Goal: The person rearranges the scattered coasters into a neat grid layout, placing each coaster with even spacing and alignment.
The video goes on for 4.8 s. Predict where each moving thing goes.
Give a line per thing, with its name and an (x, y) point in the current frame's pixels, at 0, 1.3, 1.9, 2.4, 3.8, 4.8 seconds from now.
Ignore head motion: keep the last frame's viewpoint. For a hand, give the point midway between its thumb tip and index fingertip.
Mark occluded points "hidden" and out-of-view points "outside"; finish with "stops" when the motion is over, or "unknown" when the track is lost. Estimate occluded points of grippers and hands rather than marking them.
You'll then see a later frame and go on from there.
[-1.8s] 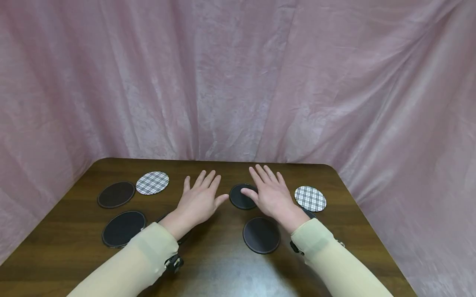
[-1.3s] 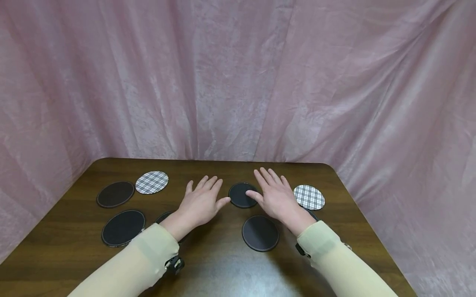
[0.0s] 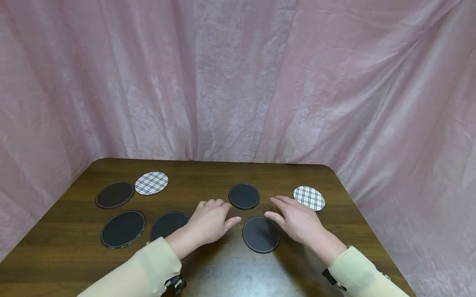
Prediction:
dark brown round coaster: (261, 234) (261, 234) (261, 234) (262, 235) (258, 229) (250, 227)
left hand: (232, 214) (238, 230) (242, 232) (243, 234) (240, 231) (235, 230)
right hand: (266, 206) (276, 228) (278, 235) (276, 235) (271, 225) (262, 223)

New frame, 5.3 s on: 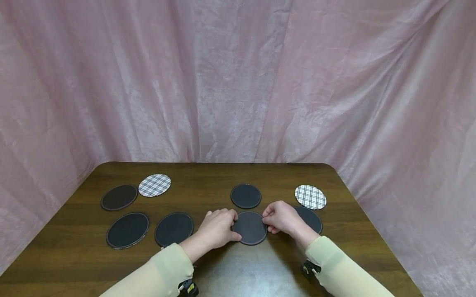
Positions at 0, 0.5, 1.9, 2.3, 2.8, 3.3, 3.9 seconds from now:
left hand: (236, 230) (235, 227) (229, 202) (229, 196) (232, 197) (234, 195) (233, 193)
right hand: (261, 220) (260, 217) (262, 199) (260, 194) (259, 196) (257, 193) (257, 192)

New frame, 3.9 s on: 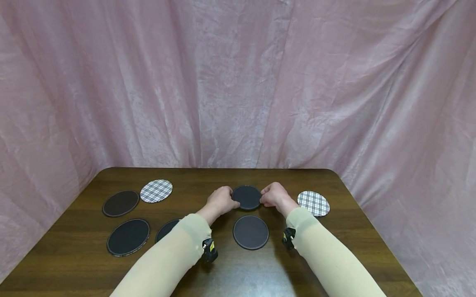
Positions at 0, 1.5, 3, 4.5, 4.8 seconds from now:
left hand: (234, 199) (234, 203) (272, 214) (289, 225) (290, 227)
right hand: (258, 198) (260, 199) (317, 222) (321, 232) (320, 231)

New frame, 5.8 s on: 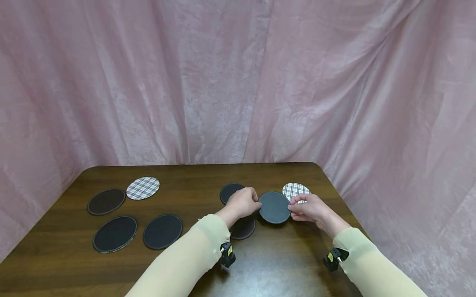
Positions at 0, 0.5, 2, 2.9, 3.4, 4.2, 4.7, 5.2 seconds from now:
black round coaster: (274, 207) (272, 206) (273, 214) (273, 219) stops
left hand: (256, 202) (255, 203) (256, 212) (256, 214) (255, 214) (254, 213) (256, 204) (261, 196)
right hand: (286, 206) (284, 203) (284, 212) (285, 219) (284, 219) (282, 219) (287, 212) (301, 199)

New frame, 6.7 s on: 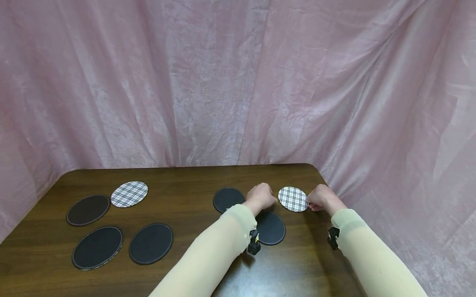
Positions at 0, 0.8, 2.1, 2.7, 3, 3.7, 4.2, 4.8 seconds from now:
white plaid round coaster: (293, 199) (288, 199) (271, 191) (262, 192) (261, 193) (261, 197) stops
left hand: (271, 200) (273, 200) (253, 190) (243, 193) stops
right hand: (305, 201) (298, 202) (280, 194) (272, 193) (272, 194) (271, 199) stops

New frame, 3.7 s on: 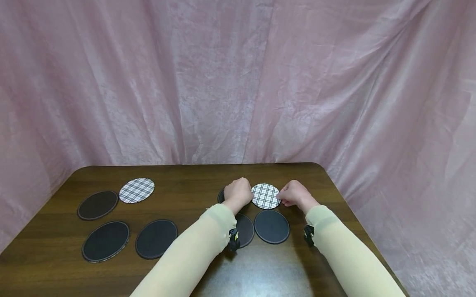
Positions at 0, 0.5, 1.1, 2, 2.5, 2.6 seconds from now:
left hand: (245, 194) (245, 194) (246, 195) (235, 189) (221, 188) (217, 189)
right hand: (276, 199) (275, 199) (275, 199) (277, 196) (266, 195) (262, 195)

